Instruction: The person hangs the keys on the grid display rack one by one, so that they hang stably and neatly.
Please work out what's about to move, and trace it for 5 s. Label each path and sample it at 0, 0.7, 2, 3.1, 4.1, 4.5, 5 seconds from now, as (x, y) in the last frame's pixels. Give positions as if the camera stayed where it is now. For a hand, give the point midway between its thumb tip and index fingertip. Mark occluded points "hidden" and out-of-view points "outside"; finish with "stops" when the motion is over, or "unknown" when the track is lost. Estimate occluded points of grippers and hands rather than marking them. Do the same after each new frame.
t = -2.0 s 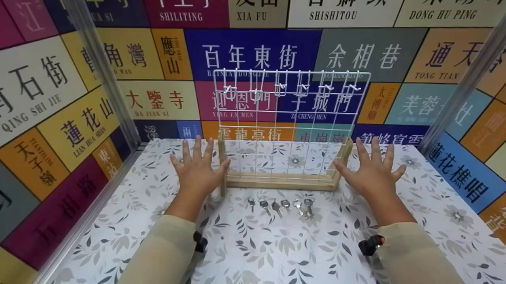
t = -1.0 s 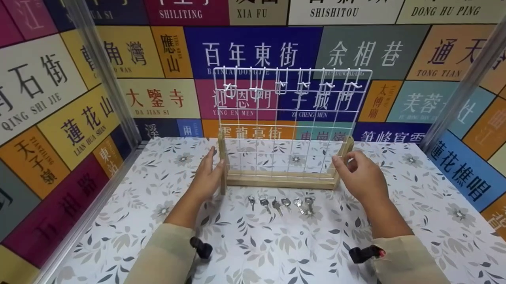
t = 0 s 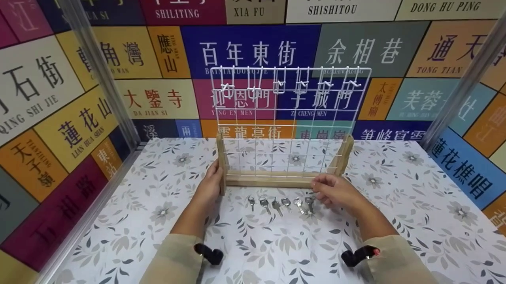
metal key with ring: (309, 204) (309, 204) (301, 189) (234, 129) (228, 97) stops
right hand: (316, 181) (317, 194) (306, 178) (241, 114) (238, 100) (265, 138) (296, 160)

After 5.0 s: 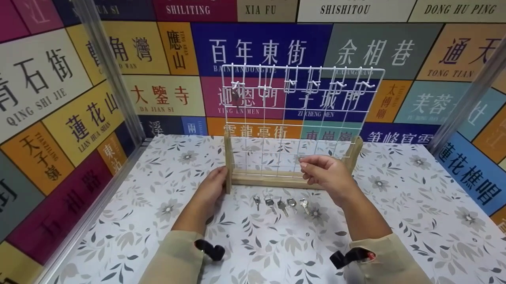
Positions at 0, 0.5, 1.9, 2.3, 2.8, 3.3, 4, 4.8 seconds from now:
metal key with ring: (304, 205) (304, 205) (305, 205) (302, 192) (291, 170) (279, 143) (264, 101) (266, 102)
right hand: (304, 161) (305, 180) (312, 195) (310, 184) (301, 159) (290, 130) (274, 92) (278, 94)

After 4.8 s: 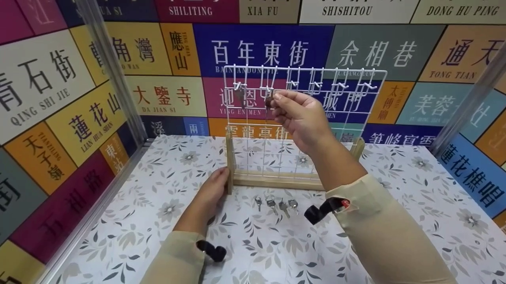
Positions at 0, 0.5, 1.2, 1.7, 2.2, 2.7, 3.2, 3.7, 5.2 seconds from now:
metal key with ring: (293, 205) (293, 205) (293, 205) (293, 205) (293, 205) (293, 205) (293, 207) (292, 207) (294, 134)
right hand: (280, 95) (294, 129) (302, 162) (303, 175) (300, 191) (299, 201) (298, 203) (299, 197) (303, 119)

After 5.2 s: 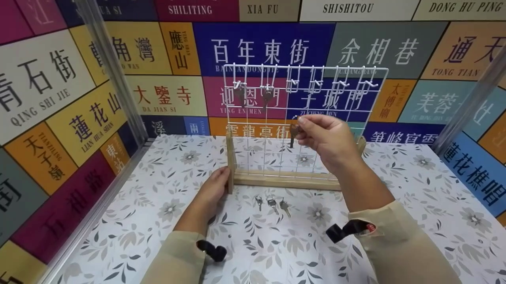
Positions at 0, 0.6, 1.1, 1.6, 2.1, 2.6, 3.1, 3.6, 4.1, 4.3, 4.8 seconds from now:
metal key with ring: (294, 133) (293, 100) (291, 98) stops
right hand: (304, 118) (304, 86) (304, 84) (306, 100) (304, 137) (297, 158) (291, 175) (288, 190) (287, 195) (287, 195) (289, 186)

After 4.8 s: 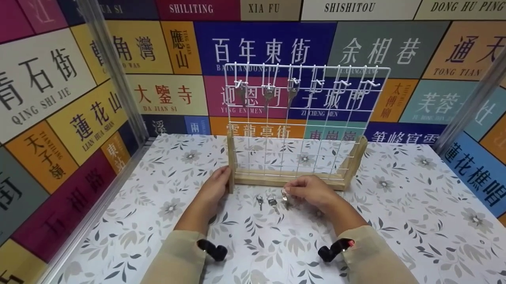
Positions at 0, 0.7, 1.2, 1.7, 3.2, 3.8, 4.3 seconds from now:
metal key with ring: (285, 199) (296, 165) (317, 127) (324, 100) (315, 94) stops
right hand: (290, 185) (304, 153) (324, 111) (331, 83) (293, 154) (283, 171) (277, 190)

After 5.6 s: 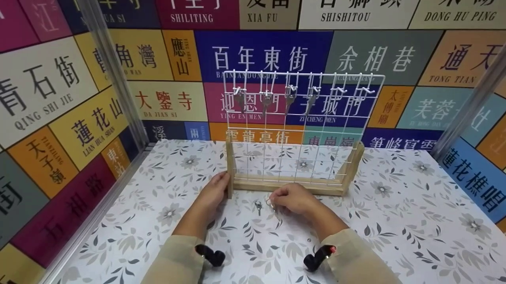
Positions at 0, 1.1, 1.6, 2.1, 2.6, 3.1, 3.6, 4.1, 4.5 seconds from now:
metal key with ring: (273, 206) (332, 131) (347, 106) (345, 104) (335, 102) stops
right hand: (276, 196) (338, 116) (355, 88) (353, 90) (331, 118) (286, 154) (266, 164) (262, 188) (263, 197)

